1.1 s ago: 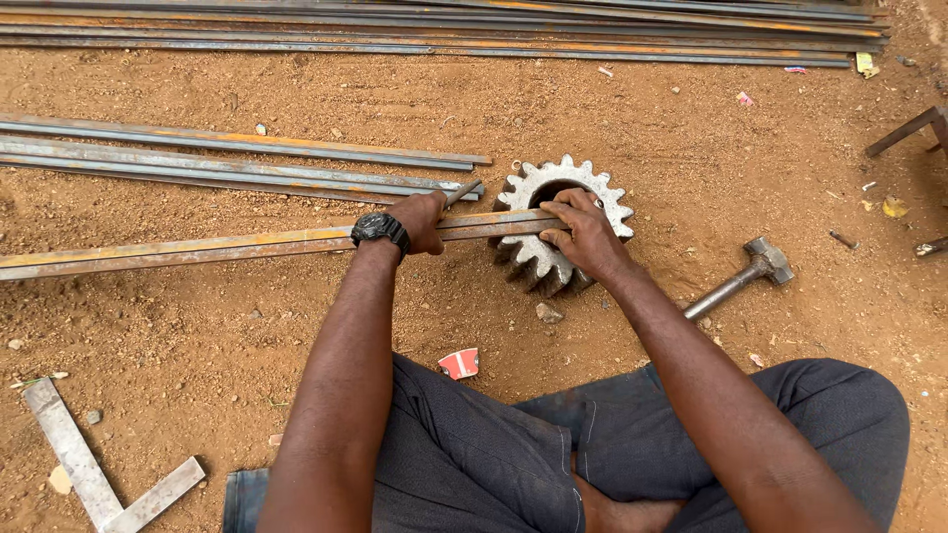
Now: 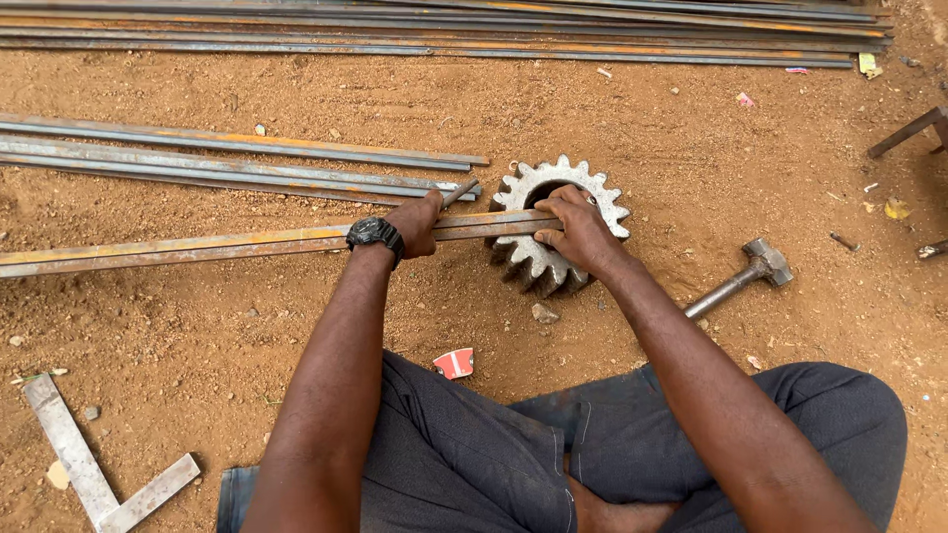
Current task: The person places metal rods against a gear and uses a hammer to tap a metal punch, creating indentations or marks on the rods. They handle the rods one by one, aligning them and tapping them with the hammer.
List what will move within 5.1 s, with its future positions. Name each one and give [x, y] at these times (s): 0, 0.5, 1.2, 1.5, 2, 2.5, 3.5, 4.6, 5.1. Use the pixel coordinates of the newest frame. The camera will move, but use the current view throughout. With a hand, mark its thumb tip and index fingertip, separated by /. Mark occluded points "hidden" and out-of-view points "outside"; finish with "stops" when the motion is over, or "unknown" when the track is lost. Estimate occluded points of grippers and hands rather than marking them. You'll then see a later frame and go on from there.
dark metal punch: [452, 198] [438, 139] [480, 167] [481, 167] [481, 166] [509, 182] [474, 163] [500, 180] [515, 197]
steel hammer: [739, 280] [739, 280] [746, 277] [682, 280] [640, 296] [640, 279] [629, 322] [628, 323] [769, 203]
left hand: [423, 236]/[434, 208] [456, 187]/[452, 164] [494, 183]/[494, 175] [495, 186]/[496, 179] [495, 190]/[496, 185] [510, 200]/[501, 197] [491, 176]/[491, 164] [510, 206]/[508, 200] [514, 214]/[506, 210]
right hand: [536, 240]/[535, 209] [641, 249]/[674, 225] [738, 267]/[726, 275] [672, 297]/[662, 313] [623, 315]/[629, 329] [638, 308]/[641, 323] [616, 336]/[629, 358] [612, 337]/[621, 358] [742, 282]/[726, 294]

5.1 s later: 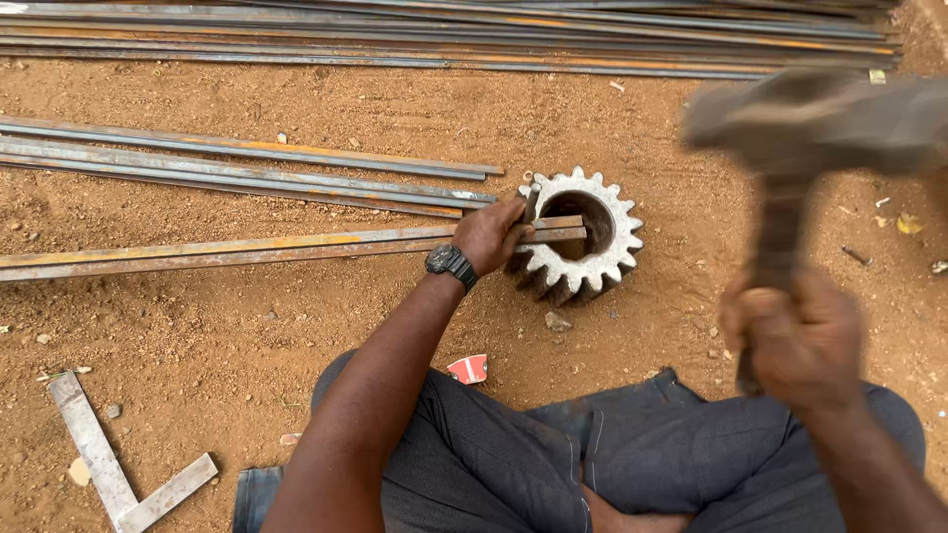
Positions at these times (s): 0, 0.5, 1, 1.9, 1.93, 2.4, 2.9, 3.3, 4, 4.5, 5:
pair of rusty square metal rods: [293, 247] [293, 247] [293, 247] [190, 264] [190, 263] [241, 232] [252, 214] [165, 166] [269, 160] stops
dark metal punch: [530, 207] [519, 214] [257, 148] [128, 291] [124, 290] [144, 250] [165, 233] [193, 208] [522, 161] [499, 154] [492, 158]
steel hammer: [782, 222] [658, 243] [717, 269] hidden hidden hidden hidden [702, 267] stops
left hand: [528, 224]/[520, 220] [525, 223]/[519, 217] [300, 149]/[277, 136] [135, 276]/[155, 281] [132, 277]/[152, 281] [165, 240]/[172, 241] [192, 214]/[198, 224] [220, 185]/[232, 204] [521, 162]/[506, 173] [517, 152]/[495, 173] [508, 154]/[493, 179]
right hand: [755, 297]/[739, 309] [637, 255]/[651, 277] [715, 294]/[732, 277] [523, 255]/[508, 220] [523, 255]/[508, 220] [536, 256]/[518, 218] [510, 266]/[487, 227] [445, 185]/[453, 138] [599, 125]/[617, 80] [573, 36]/outside [561, 38]/[570, 17]

